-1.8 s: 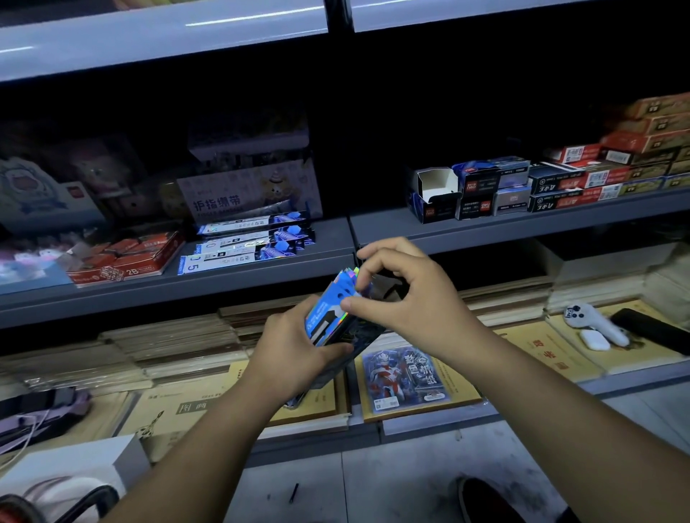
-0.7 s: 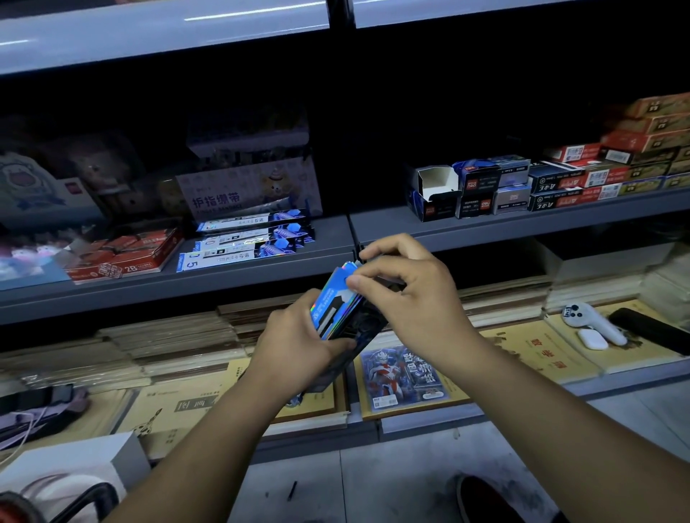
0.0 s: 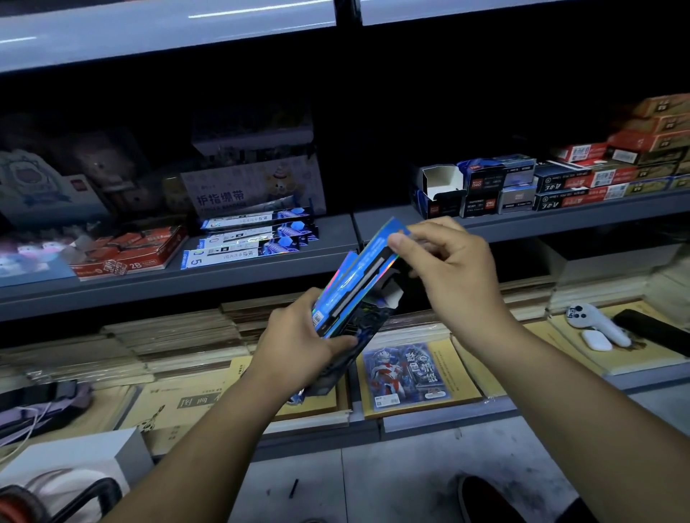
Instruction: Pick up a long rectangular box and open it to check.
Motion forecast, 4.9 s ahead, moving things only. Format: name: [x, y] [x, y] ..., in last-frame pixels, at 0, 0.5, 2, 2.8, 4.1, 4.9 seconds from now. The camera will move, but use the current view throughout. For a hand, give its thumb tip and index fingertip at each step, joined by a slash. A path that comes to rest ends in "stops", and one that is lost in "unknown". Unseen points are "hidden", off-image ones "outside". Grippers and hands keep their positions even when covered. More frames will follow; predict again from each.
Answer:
holographic blue pen packet: [359, 276] [412, 244] [391, 272] [362, 298] hidden hidden
holographic blue pen packet: hidden hidden hidden hidden [356, 283] [422, 253]
right hand: [396, 239]/[389, 242] [438, 205]/[444, 210] [403, 257]/[394, 240] [373, 291]/[367, 284] [407, 237]/[411, 242] [417, 242]/[422, 218]

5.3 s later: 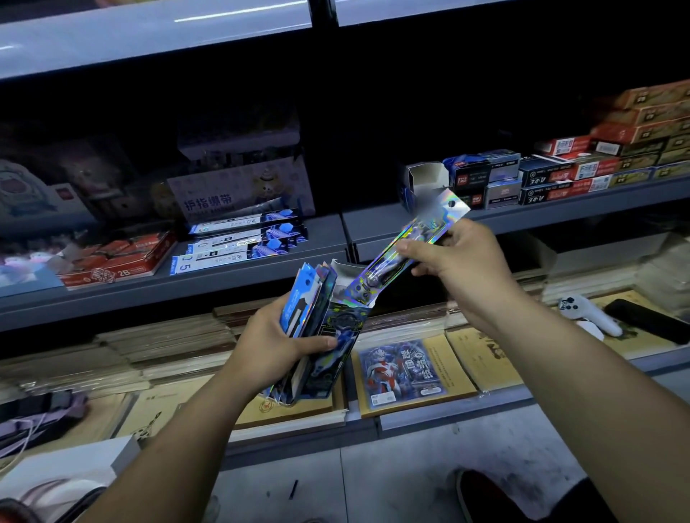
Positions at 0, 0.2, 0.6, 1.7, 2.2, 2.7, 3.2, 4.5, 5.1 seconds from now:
dark long rectangular pen box: [336, 332] [340, 332] [340, 330] [342, 331] [341, 329] [342, 328] [342, 331] [337, 347] [337, 324]
holographic blue pen packet: [403, 250] [390, 264] [370, 275] [354, 299] hidden hidden hidden hidden hidden
holographic blue pen packet: hidden hidden hidden hidden hidden hidden hidden [349, 281] [404, 249]
right hand: [399, 247]/[407, 239] [374, 269]/[381, 265] [389, 244]/[394, 229] [364, 287]/[359, 287] [370, 293]/[358, 292] [362, 291]/[349, 292] [364, 278]/[350, 281] [356, 263]/[358, 261] [401, 238]/[400, 221]

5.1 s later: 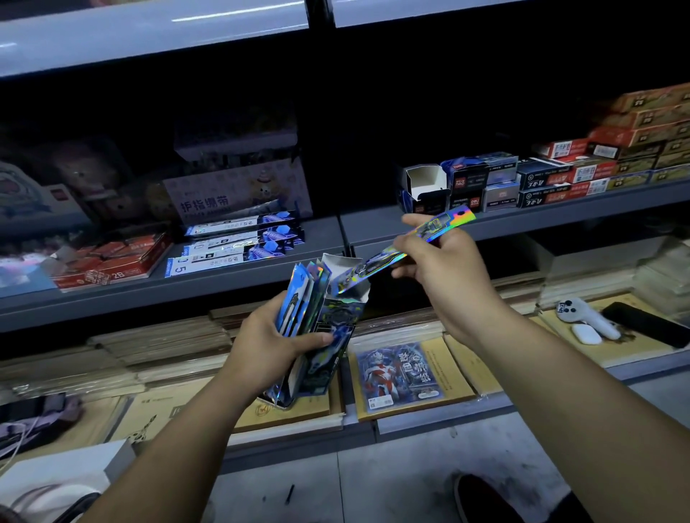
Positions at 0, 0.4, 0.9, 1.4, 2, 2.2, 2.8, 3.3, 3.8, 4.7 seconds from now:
dark long rectangular pen box: [334, 327] [336, 334] [340, 329] [337, 331] [334, 330] [331, 331] [333, 340] [333, 347] [341, 337] [340, 314]
stack of blue pen packets: [299, 316] [301, 319] [300, 316] [302, 317] [300, 315] [300, 315] [308, 320] [313, 328] [314, 327] [303, 306]
holographic blue pen packet: [401, 251] [397, 244] [376, 261] [350, 294] [341, 297] hidden hidden hidden hidden hidden
holographic blue pen packet: hidden hidden hidden hidden hidden hidden hidden [322, 311] [328, 301] [416, 233]
left hand: [328, 338]/[318, 299] [329, 349]/[319, 306] [332, 345]/[323, 300] [335, 346]/[320, 300] [332, 341]/[318, 301] [331, 341]/[316, 301] [331, 348]/[318, 308] [336, 349]/[327, 315] [340, 344]/[327, 314] [330, 327]/[321, 293]
right hand: [399, 240]/[398, 223] [395, 237]/[395, 226] [365, 272]/[373, 271] [361, 271]/[362, 272] [350, 297]/[344, 300] [349, 300]/[339, 301] [347, 312]/[347, 312] [331, 300]/[347, 294] [351, 271]/[350, 285] [413, 218]/[435, 222]

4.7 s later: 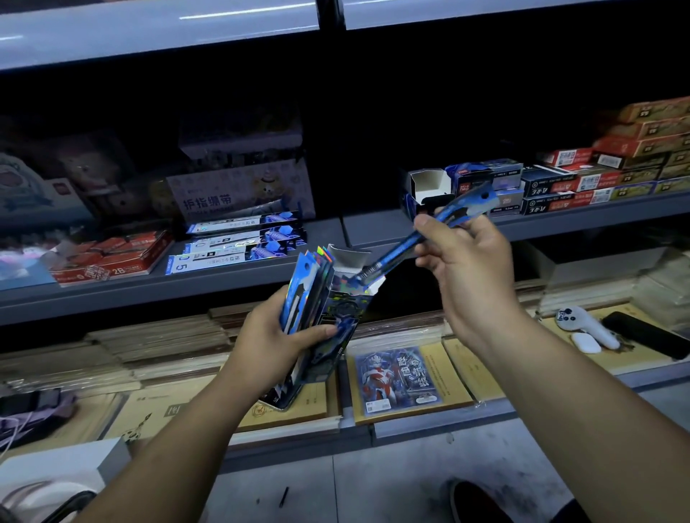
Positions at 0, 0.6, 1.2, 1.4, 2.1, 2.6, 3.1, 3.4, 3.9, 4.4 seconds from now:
dark long rectangular pen box: [341, 317] [343, 316] [341, 324] [343, 328] [344, 331] [339, 329] [336, 340] [338, 339] [333, 326] [337, 332]
stack of blue pen packets: [304, 307] [302, 308] [305, 311] [309, 313] [308, 315] [307, 315] [314, 318] [315, 317] [302, 311] [308, 315]
holographic blue pen packet: [420, 237] [420, 232] [409, 231] [412, 228] [377, 264] [353, 295] hidden hidden hidden hidden
left hand: [331, 330]/[323, 295] [332, 332]/[323, 288] [332, 335]/[323, 296] [337, 341]/[329, 302] [338, 341]/[330, 301] [334, 342]/[325, 304] [341, 346]/[330, 304] [337, 345]/[327, 306] [332, 337]/[324, 303] [337, 341]/[328, 304]
right hand: [418, 223]/[440, 227] [418, 233]/[422, 225] [402, 242]/[403, 228] [408, 238]/[409, 224] [382, 247]/[390, 253] [357, 295]/[366, 299] [356, 340]/[346, 326] [362, 344]/[339, 331] [351, 314]/[341, 296] [359, 295]/[351, 297]

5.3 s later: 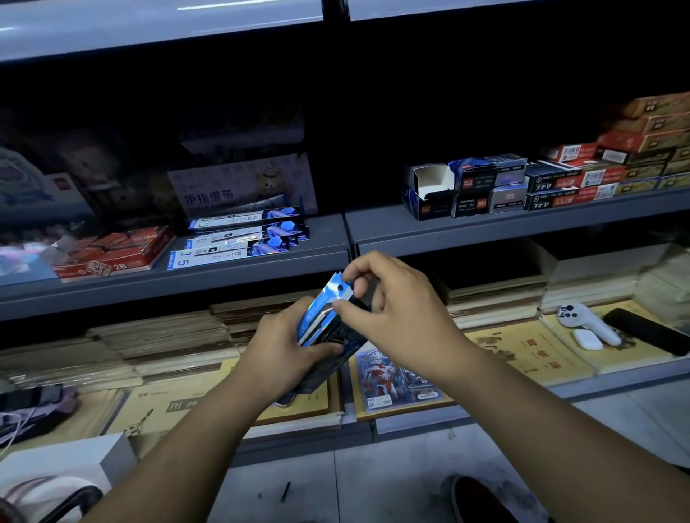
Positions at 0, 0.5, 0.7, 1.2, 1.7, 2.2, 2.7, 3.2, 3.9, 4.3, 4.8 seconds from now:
dark long rectangular pen box: [335, 347] [338, 341] [345, 331] [336, 325] [330, 312] [329, 319] [334, 330] stops
stack of blue pen packets: [318, 325] [320, 323] [319, 323] [309, 318] [296, 306] [297, 308] [308, 313] stops
holographic blue pen packet: [325, 308] [326, 309] [332, 300] [384, 240] [382, 245] [396, 258] [366, 281] [358, 291] [351, 298] [353, 295] hidden
left hand: [340, 345]/[332, 309] [340, 342]/[335, 310] [341, 338]/[335, 305] [329, 335]/[320, 304] [323, 325]/[314, 293] [323, 329]/[314, 297] [332, 340]/[324, 308] [332, 339]/[322, 306] [333, 336]/[325, 307] [333, 335]/[324, 306] [332, 335]/[324, 301]
right hand: [338, 303]/[345, 283] [334, 304]/[352, 299] [348, 276]/[359, 295] [429, 215]/[429, 222] [414, 248]/[432, 209] [428, 246]/[429, 206] [375, 269]/[369, 238] [359, 284]/[357, 283] [358, 288]/[349, 288] [366, 275]/[359, 274] [357, 293]/[342, 285]

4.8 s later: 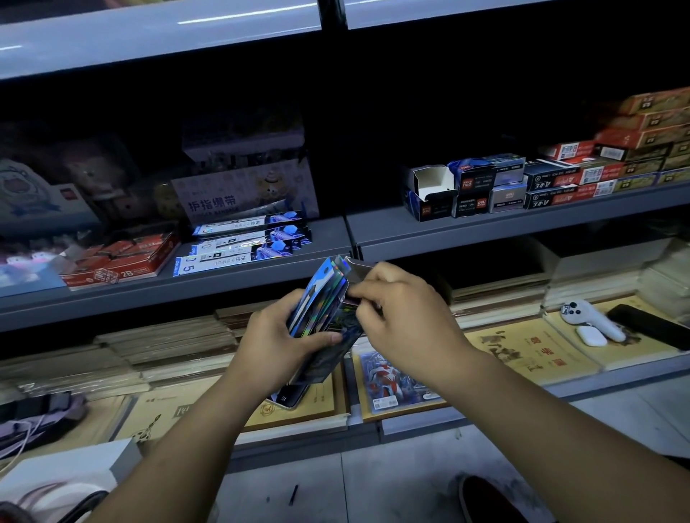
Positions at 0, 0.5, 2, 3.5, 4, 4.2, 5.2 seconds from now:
dark long rectangular pen box: [335, 329] [337, 342] [331, 322] [350, 326] [344, 330] [344, 333] [339, 342]
stack of blue pen packets: [313, 311] [320, 322] [303, 315] [317, 312] [316, 310] [320, 313] [323, 319]
holographic blue pen packet: hidden [324, 308] [398, 233] [374, 262] [362, 288] [361, 295] hidden
left hand: [337, 337]/[328, 303] [339, 345]/[333, 311] [325, 331]/[316, 308] [355, 342]/[342, 310] [349, 340]/[337, 302] [350, 342]/[340, 309] [349, 349]/[338, 305]
right hand: [360, 294]/[345, 286] [349, 280]/[356, 289] [415, 221]/[410, 225] [389, 235]/[387, 229] [371, 271]/[363, 264] [373, 278]/[369, 280] [366, 297]/[350, 301]

